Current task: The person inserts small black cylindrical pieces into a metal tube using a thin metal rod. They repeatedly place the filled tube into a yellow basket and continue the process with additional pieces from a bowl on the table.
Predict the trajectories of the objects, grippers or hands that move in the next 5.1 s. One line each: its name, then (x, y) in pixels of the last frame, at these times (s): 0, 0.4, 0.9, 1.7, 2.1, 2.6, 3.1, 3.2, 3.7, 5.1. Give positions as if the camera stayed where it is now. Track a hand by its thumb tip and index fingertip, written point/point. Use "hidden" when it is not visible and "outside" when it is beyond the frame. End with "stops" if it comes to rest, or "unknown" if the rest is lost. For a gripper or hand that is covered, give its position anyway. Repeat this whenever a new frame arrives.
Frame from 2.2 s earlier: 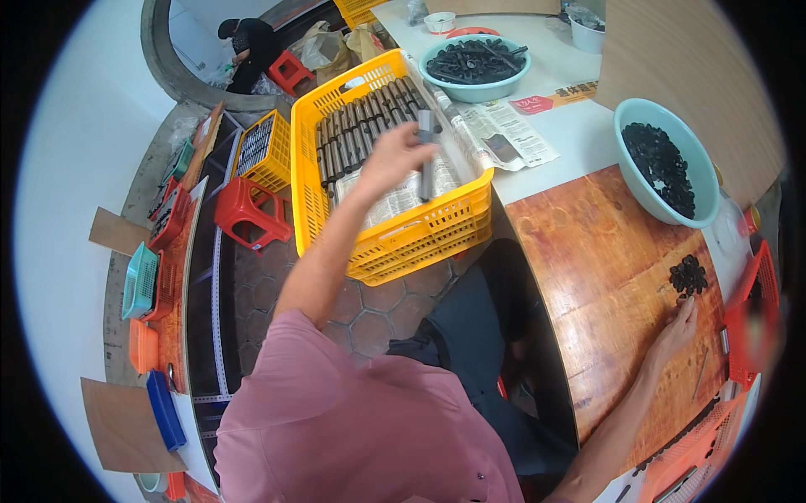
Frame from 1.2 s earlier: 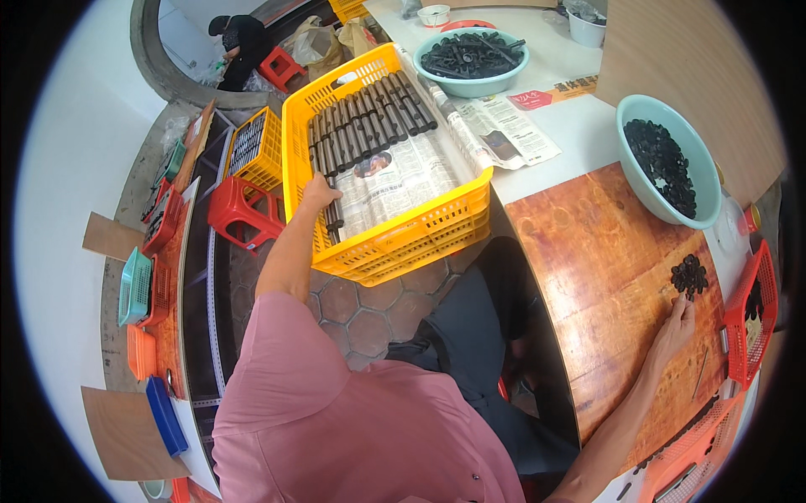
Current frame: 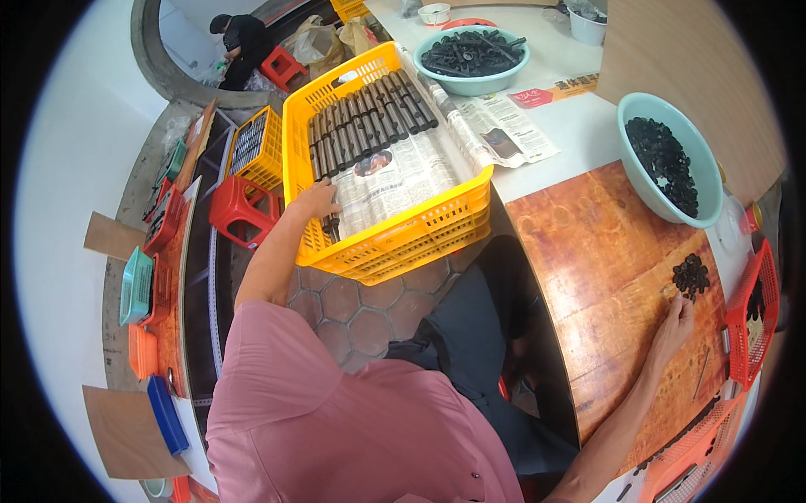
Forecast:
metal tube with black end: hidden hidden hidden hidden (679, 487) (679, 487) (671, 486) (670, 485) (674, 477) (672, 332)
left hand: (339, 209)/(334, 191) (327, 194)/(328, 187) (312, 168)/(315, 164) (593, 333)/(607, 325) (642, 273)/(655, 260) (650, 260)/(659, 237) (653, 268)/(659, 250) (653, 267)/(658, 249) (654, 268)/(659, 251) (670, 338)/(682, 328)
right hand: (681, 293)/(671, 308) (680, 292)/(670, 307) (680, 291)/(671, 307) (676, 296)/(666, 305) (675, 287)/(672, 289) (686, 294)/(682, 294) (698, 462)/(696, 469) (686, 471)/(683, 481) (688, 468)/(689, 475) (677, 333)/(686, 318)

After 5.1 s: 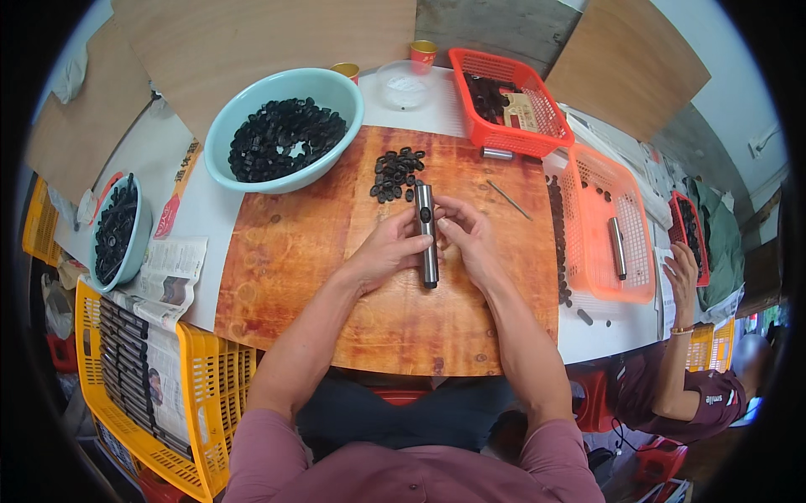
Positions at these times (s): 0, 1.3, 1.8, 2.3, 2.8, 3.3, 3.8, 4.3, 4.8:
metal tube with black end: (427, 235) (360, 201) (364, 198) (390, 210) (410, 224) (410, 228) (402, 243) (406, 244) (417, 224)
left hand: (434, 238)/(440, 211) (353, 175)/(375, 170) (363, 176)/(380, 175) (389, 191)/(404, 183) (413, 205)/(427, 188) (412, 205)/(427, 193) (408, 206)/(429, 216) (420, 215)/(429, 227) (422, 221)/(421, 212)
right hand: (440, 221)/(435, 200) (434, 220)/(433, 209) (436, 199)/(434, 185) (438, 215)/(442, 202) (428, 211)/(430, 194) (427, 215)/(428, 199) (434, 200)/(431, 187) (433, 201)/(440, 186) (443, 197)/(441, 181)

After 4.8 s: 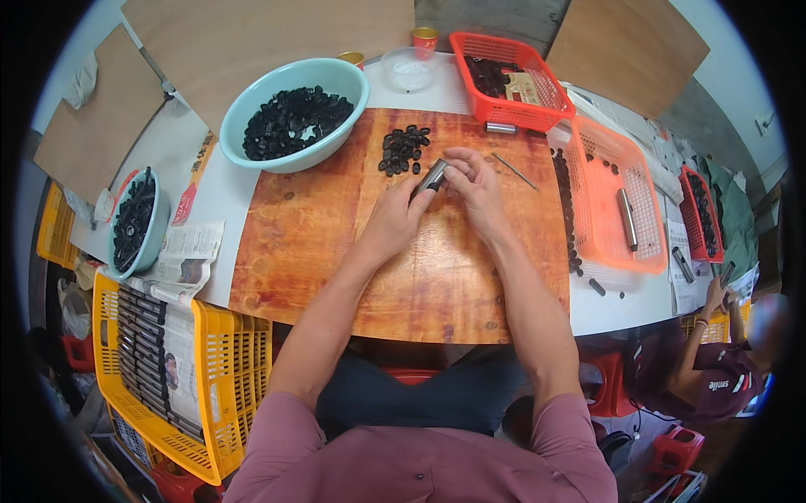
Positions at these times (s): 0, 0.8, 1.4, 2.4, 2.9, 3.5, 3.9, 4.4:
metal tube with black end: (421, 191) (407, 212) (408, 220) (402, 222) (404, 221) (407, 229) (401, 206) (374, 252)
left hand: (427, 192)/(427, 185) (415, 223)/(410, 204) (416, 229)/(414, 210) (419, 230)/(415, 212) (419, 228)/(416, 211) (417, 236)/(414, 220) (407, 205)/(405, 204) (376, 220)/(392, 226)
right hand: (446, 168)/(445, 154) (432, 203)/(427, 193) (438, 215)/(430, 196) (428, 179)/(433, 170) (433, 172)/(437, 169) (430, 182)/(432, 177) (452, 152)/(450, 164) (455, 155)/(453, 162)

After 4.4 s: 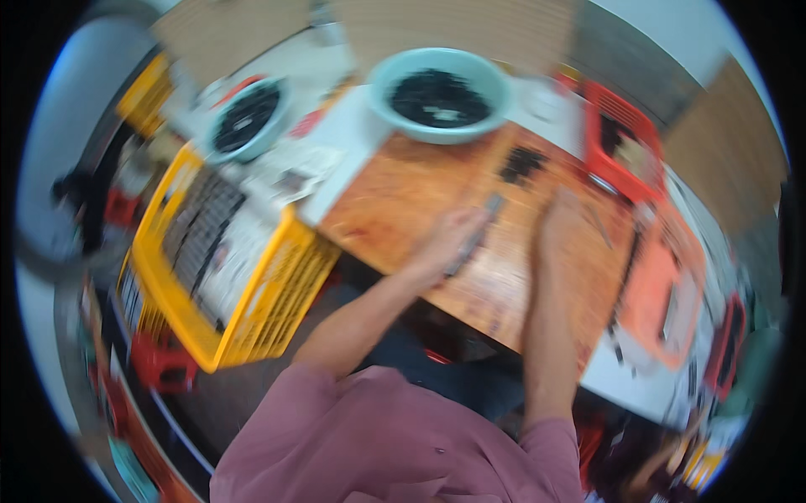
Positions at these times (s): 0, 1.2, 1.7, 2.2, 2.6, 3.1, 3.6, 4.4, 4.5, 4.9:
metal tube with black end: (474, 236) (202, 256) (220, 297) (219, 297) (221, 299) (220, 299) (222, 301) hidden hidden hidden
left hand: (488, 212)/(496, 223) (207, 265)/(209, 249) (218, 304)/(227, 298) (205, 293)/(205, 277) (224, 300)/(209, 284) (213, 292)/(203, 279) (231, 303)/(212, 284) (223, 299)/(207, 278) (216, 292)/(199, 273) (208, 190)/(202, 158)
right hand: (564, 191)/(559, 197) (564, 187)/(560, 201) (562, 187)/(559, 202) (562, 185)/(561, 202) (560, 187)/(560, 204) (560, 189)/(558, 200) (558, 188)/(557, 200) (541, 191)/(540, 200) (538, 190)/(537, 199) (551, 185)/(552, 185)

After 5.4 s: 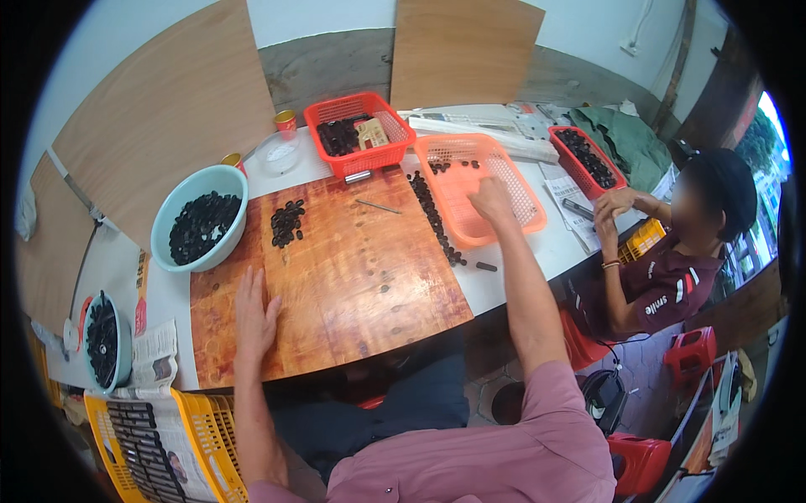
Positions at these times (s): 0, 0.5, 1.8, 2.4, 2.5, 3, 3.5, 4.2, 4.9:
metal tube with black end: (487, 206) (475, 212) (306, 241) (315, 248) (314, 249) (317, 254) stops
thin metal rod: (378, 206) (378, 206) (378, 206) (378, 206) (378, 206) (380, 212) (384, 207) (347, 225) (347, 231)
left hand: (275, 300)/(258, 272) (286, 301)/(269, 280) (308, 235)/(312, 224) (318, 241)/(322, 231) (317, 242)/(321, 232) (318, 244)/(328, 235) (318, 244)/(329, 238) (322, 244)/(334, 239) (324, 243)/(337, 237)
right hand: (472, 189)/(479, 183) (483, 216)/(493, 210) (345, 223)/(352, 223) (346, 236)/(349, 233) (345, 237)/(348, 233) (388, 213)/(392, 208) (384, 215)/(381, 209) (345, 227)/(342, 224) (341, 231)/(343, 232)

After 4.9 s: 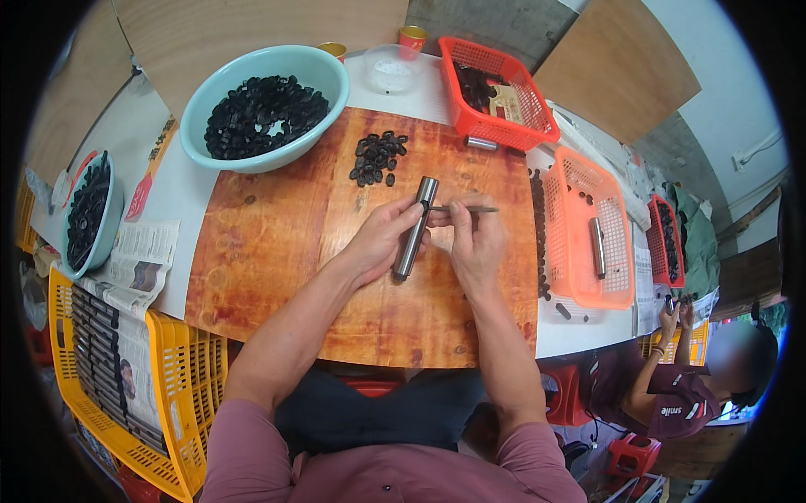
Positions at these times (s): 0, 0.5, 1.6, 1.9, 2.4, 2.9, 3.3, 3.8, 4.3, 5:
metal tube with black end: (414, 228) (412, 224) (350, 175) stops
thin metal rod: (463, 209) (461, 208) (503, 204) (506, 211) stops
small black oval piece: hidden hidden hidden hidden (404, 157) (395, 164) (420, 174) hidden hidden hidden
small black oval piece: hidden hidden (401, 177) (401, 177) (401, 177) (401, 177) (401, 177) (401, 177) (401, 177) (421, 183)
left hand: (419, 204)/(435, 202) (417, 199)/(427, 196) (335, 155)/(350, 152) stops
right hand: (453, 204)/(453, 205) (454, 201)/(452, 203) (506, 196)/(513, 193) (412, 184)/(411, 172) (408, 164)/(408, 152) (400, 167)/(402, 158) (425, 174)/(426, 174) (529, 178)/(530, 170) (423, 196)/(426, 186) (424, 171)/(424, 168)

